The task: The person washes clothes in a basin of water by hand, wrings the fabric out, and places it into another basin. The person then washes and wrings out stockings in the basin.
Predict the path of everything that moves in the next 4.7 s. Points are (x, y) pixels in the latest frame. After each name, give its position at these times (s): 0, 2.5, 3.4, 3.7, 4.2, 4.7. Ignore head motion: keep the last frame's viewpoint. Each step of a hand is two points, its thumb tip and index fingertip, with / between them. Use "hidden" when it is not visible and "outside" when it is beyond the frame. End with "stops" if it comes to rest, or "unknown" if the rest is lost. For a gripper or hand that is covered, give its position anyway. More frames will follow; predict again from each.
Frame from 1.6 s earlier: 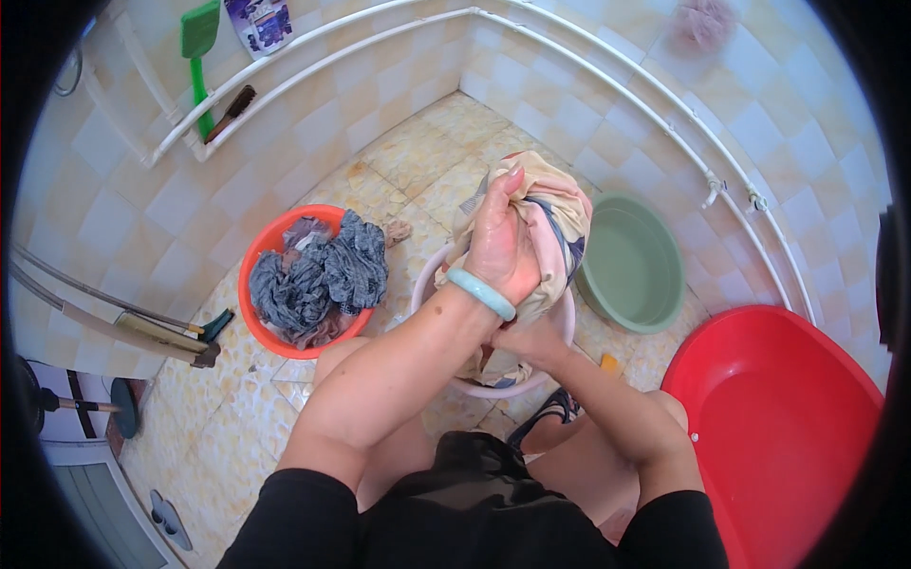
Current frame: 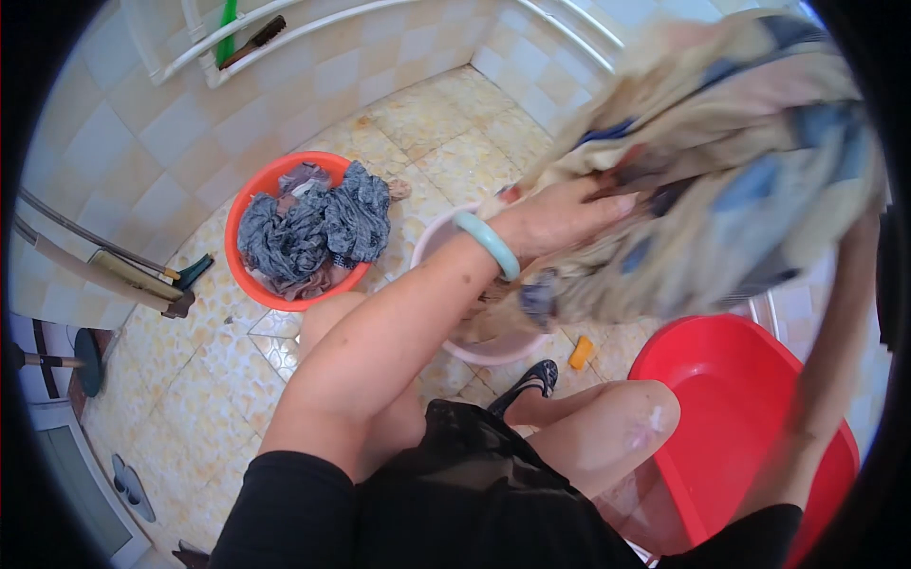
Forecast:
cream patterned cloth: (697, 178) (725, 195) (612, 231) (562, 260) (573, 237) (568, 250)
left hand: (629, 199)/(625, 201) (566, 176)/(566, 185) (609, 197)/(636, 228) (576, 230)/(592, 258) (572, 237)/(584, 242) (599, 261)/(592, 265)

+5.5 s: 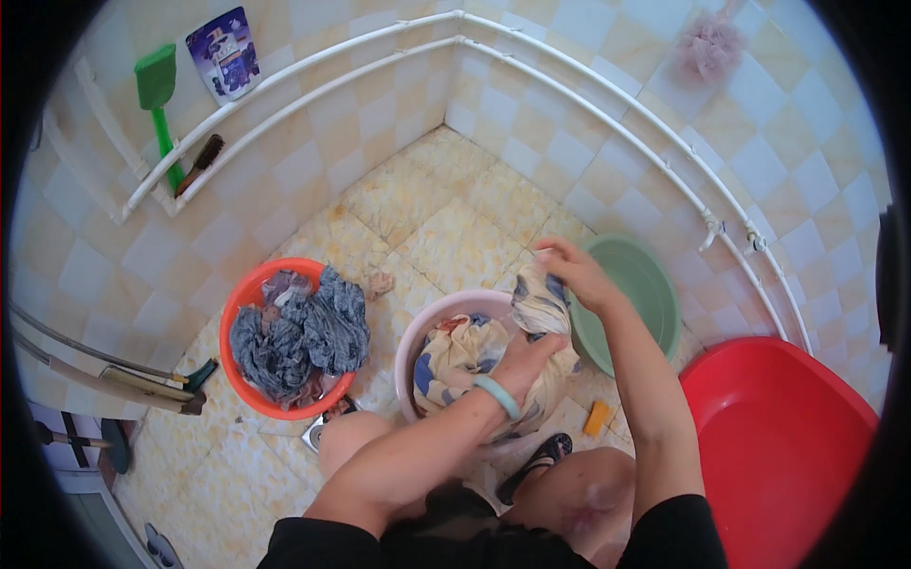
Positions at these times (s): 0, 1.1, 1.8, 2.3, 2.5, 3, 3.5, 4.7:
cream patterned cloth: (498, 356) (490, 353) (467, 365) (477, 350) (532, 340) (548, 311) (470, 347) (497, 317)
left hand: (558, 339)/(551, 324) (575, 338)/(577, 333) (562, 336)/(555, 328) (556, 328)/(551, 317) (562, 337)/(570, 329) (535, 323)/(562, 324) (554, 320)/(552, 311) (506, 266)/(502, 253)
right hand: (531, 277)/(527, 266) (525, 303)/(522, 279) (502, 317)/(500, 308) (543, 264)/(523, 259) (587, 241)/(541, 241) (637, 248)/(561, 209) (495, 284)/(502, 270) (543, 311)/(538, 313)

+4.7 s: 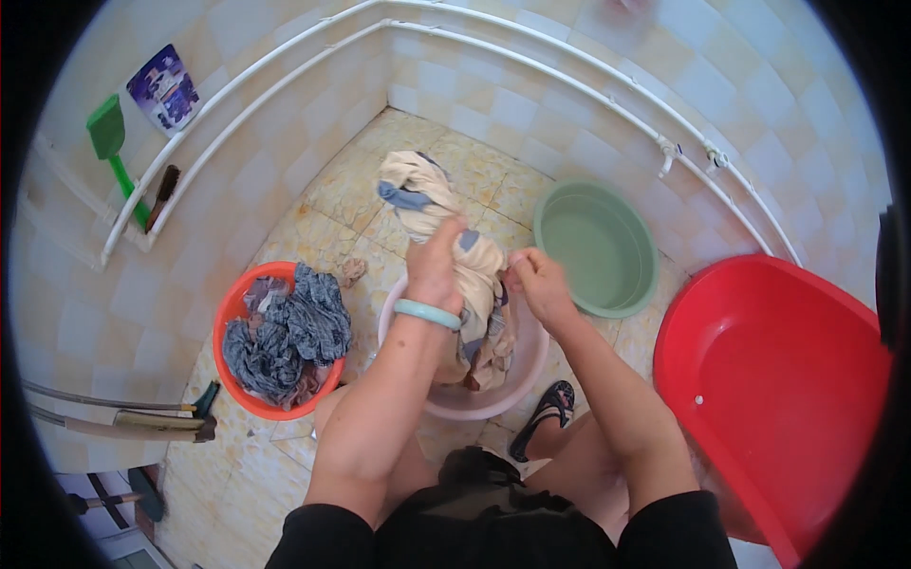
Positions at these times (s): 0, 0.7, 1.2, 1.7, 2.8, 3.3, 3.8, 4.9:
cream patterned cloth: (463, 270) (451, 255) (498, 335) (452, 320) (475, 325) (455, 330) (482, 349) (393, 349)
left hand: (461, 220)/(456, 209) (427, 215)/(435, 211) (474, 411)/(485, 388) (451, 375)/(454, 376) (496, 370)/(493, 339) (521, 380)/(504, 378) (513, 337)/(511, 344) (465, 337)/(471, 342)
right hand: (511, 258)/(508, 262) (465, 338)/(404, 341) (539, 278)/(494, 255) (437, 280)/(440, 267) (448, 287)/(440, 295) (459, 322)/(445, 306) (512, 312)/(507, 301) (469, 325)/(472, 318)

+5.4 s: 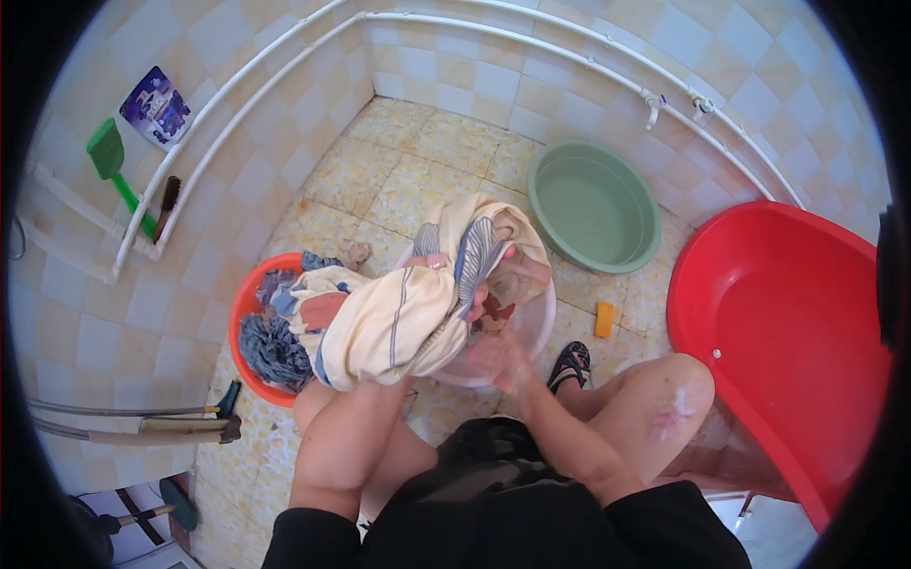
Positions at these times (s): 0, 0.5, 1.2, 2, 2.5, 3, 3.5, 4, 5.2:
cream patterned cloth: (413, 306) (397, 321) (373, 312) (422, 363) (413, 358) (418, 329) (420, 352) (438, 342) (430, 363)
left hand: (437, 233)/(497, 243) (349, 338)/(447, 323) (394, 278)/(438, 284) (441, 381)/(453, 374) (457, 370)/(464, 359) (462, 376)/(465, 363) (451, 372)/(455, 355) (482, 354)/(474, 330) (470, 328)/(483, 325)
right hand: (505, 319)/(476, 327) (519, 232)/(501, 235) (443, 352)/(426, 369) (470, 255)/(462, 256) (454, 282)/(459, 284) (452, 282)/(421, 274) (483, 262)/(467, 259) (453, 293)/(450, 291) (503, 297)/(468, 291)

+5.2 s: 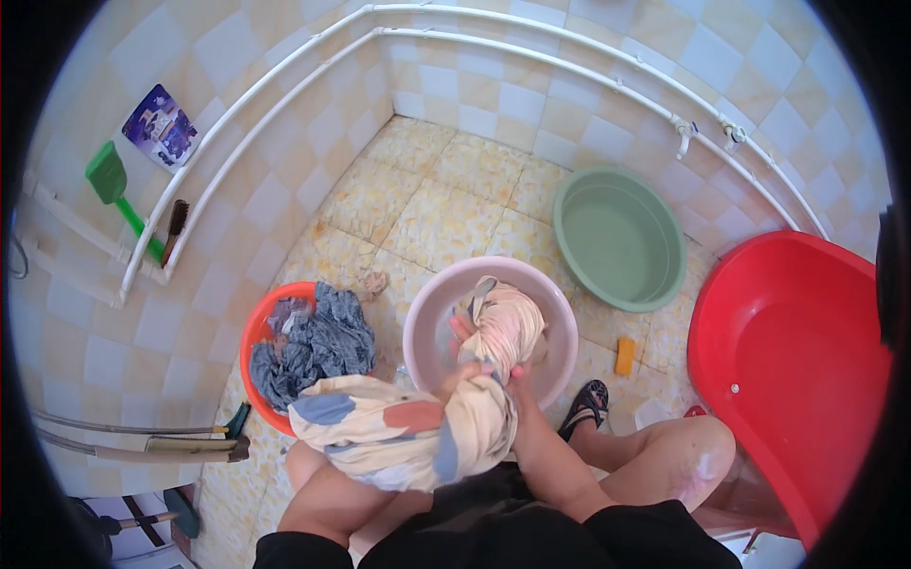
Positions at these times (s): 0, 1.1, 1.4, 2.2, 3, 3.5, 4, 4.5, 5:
cream patterned cloth: (448, 405) (482, 419) (502, 412) (472, 392) (408, 448) (412, 406) (373, 390) (415, 434) (420, 435)
left hand: (494, 378)/(507, 370) (500, 437)/(506, 424) (544, 407)/(546, 397) (550, 350)/(553, 352) (467, 323)/(500, 306) (408, 291)/(451, 284) (389, 358)/(430, 360) (451, 411)/(462, 407) (482, 415)/(492, 414)
right hand: (528, 337)/(492, 328) (495, 331)/(492, 314) (495, 350)/(481, 331) (516, 340)/(524, 310) (467, 369)/(498, 319) (482, 356)/(466, 360) (453, 331)/(437, 315) (489, 273)/(489, 265) (481, 316)/(484, 310)

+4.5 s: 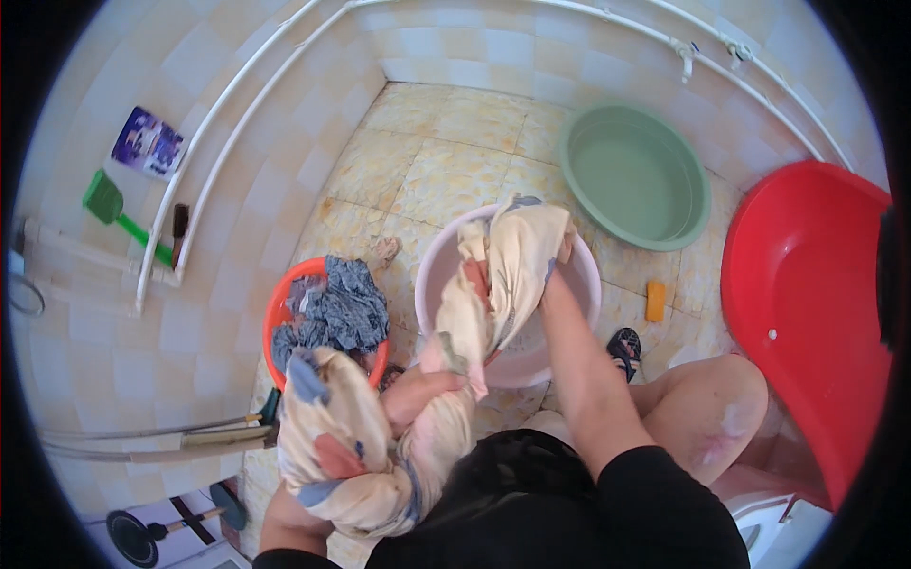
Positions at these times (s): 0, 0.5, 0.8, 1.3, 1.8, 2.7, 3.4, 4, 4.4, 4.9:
cream patterned cloth: (434, 398) (444, 400) (425, 394) (404, 377) (423, 387) (464, 353) (454, 384) (447, 398) (470, 368) (492, 354)
left hand: (464, 372)/(478, 367) (499, 374)/(512, 372) (443, 332)/(466, 341) (394, 327)/(432, 334) (435, 346)/(455, 334) (506, 314)/(525, 304) (465, 309)/(499, 302) (511, 359)/(521, 332) (546, 336)/(543, 315) (556, 342)/(555, 325)
right hand: (499, 223)/(500, 215) (500, 270)/(504, 264) (493, 295)/(475, 288) (476, 279)/(447, 268) (511, 241)/(493, 233) (521, 273)/(519, 257) (562, 241)/(494, 225) (506, 243)/(497, 242) (490, 243)/(522, 240) (483, 271)/(483, 256)

